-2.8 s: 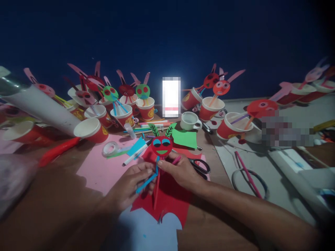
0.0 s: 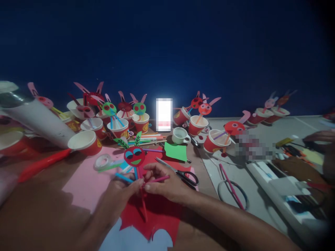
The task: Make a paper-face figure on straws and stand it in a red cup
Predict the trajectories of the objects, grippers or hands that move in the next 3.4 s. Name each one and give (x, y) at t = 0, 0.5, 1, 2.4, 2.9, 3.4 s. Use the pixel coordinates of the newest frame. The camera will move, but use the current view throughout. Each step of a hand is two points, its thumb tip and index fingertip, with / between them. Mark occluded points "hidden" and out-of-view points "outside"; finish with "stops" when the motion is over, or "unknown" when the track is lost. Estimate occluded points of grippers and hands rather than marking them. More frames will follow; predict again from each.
red paper-face figure with green leaf ears on pink and blue straws: (135, 159) (76, 150) outside hidden hidden (80, 123)
red paper cup with a yellow logo and punched holes: (85, 144) (85, 144) (85, 144) (126, 181) (135, 192) (137, 190)
right hand: (145, 189)/(144, 172) (153, 189)/(153, 183) (131, 197)/(132, 194) (137, 191)/(141, 193) (148, 199)/(149, 200) (147, 198)/(149, 196)

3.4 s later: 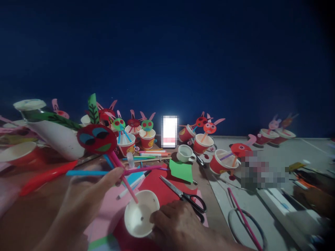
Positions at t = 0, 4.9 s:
red paper-face figure with green leaf ears on pink and blue straws: (98, 142) (121, 200)
left hand: (123, 170)/(122, 175) (142, 205)/(145, 207)
right hand: (152, 225)/(155, 223) (156, 205)/(155, 211)

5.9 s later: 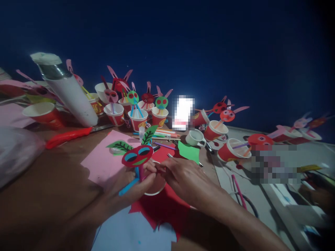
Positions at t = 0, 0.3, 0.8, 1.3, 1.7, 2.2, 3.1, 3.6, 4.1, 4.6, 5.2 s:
red paper-face figure with green leaf ears on pink and blue straws: (138, 158) (139, 157) (145, 156) (124, 147) (111, 138) (114, 142) (155, 151) (151, 152) (152, 147) (154, 150) (157, 153)
right hand: (168, 172)/(163, 175) (167, 172)/(165, 175) (165, 170)/(165, 170) (163, 170)/(158, 167) (160, 176)/(152, 173) (165, 164)/(164, 166) (167, 162)/(169, 168) (166, 162)/(168, 173) (163, 163)/(167, 176) (159, 166)/(165, 178) (158, 164)/(157, 174)

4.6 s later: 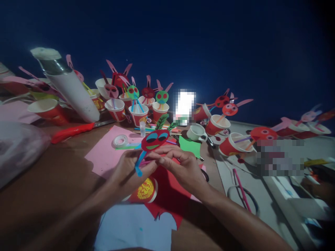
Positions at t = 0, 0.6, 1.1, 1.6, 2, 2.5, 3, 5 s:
red paper-face figure with green leaf ears on pink and blue straws: (154, 142) (157, 146) (153, 142) (151, 140) (136, 130) (116, 122) (160, 146) (161, 145)
red paper cup with a yellow logo and punched holes: (143, 190) (143, 190) (143, 190) (143, 190) (143, 190) (141, 178) (161, 170) (163, 170)
right hand: (159, 158)/(164, 170) (158, 156)/(156, 165) (158, 156)/(151, 161) (160, 159)/(153, 162) (153, 167)/(149, 160) (145, 197)/(141, 167) (165, 186)/(167, 155) (163, 185)/(162, 156)

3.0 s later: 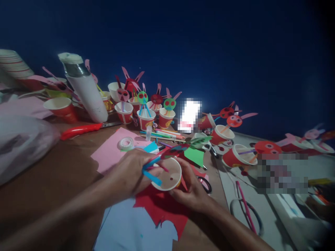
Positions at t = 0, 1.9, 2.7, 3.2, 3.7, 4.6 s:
red paper-face figure with green leaf ears on pink and blue straws: (169, 151) (169, 150) (162, 146) (163, 147) (161, 147) hidden
left hand: (161, 171)/(162, 174) (166, 173)/(162, 178) (160, 172)/(156, 177) stops
right hand: (170, 192)/(173, 161) (168, 190)/(169, 161) (166, 191)/(162, 163) (167, 185)/(162, 163) (172, 179)/(163, 162) (176, 176)/(173, 167)

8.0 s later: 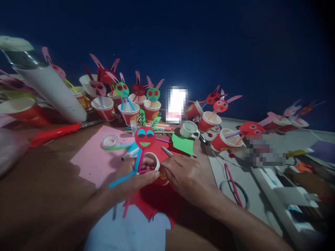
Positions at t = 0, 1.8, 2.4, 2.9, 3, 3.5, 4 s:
red paper-face figure with green leaf ears on pink and blue straws: (144, 139) (128, 139) (74, 132) (92, 137) (100, 136) (98, 136) (94, 140)
red paper cup with a yellow logo and punched holes: (155, 168) (152, 166) (151, 158) (157, 153) stops
left hand: (160, 173)/(159, 174) (148, 172)/(151, 176) (134, 155)/(137, 156) (146, 164)/(147, 164) (153, 169)/(156, 165) (150, 184)/(160, 155) (143, 169)/(149, 152)
right hand: (168, 166)/(164, 170) (156, 179)/(155, 155) (160, 169)/(156, 154) (161, 176)/(160, 156) (159, 173)/(157, 169) (164, 166)/(162, 167) (164, 164)/(161, 166)

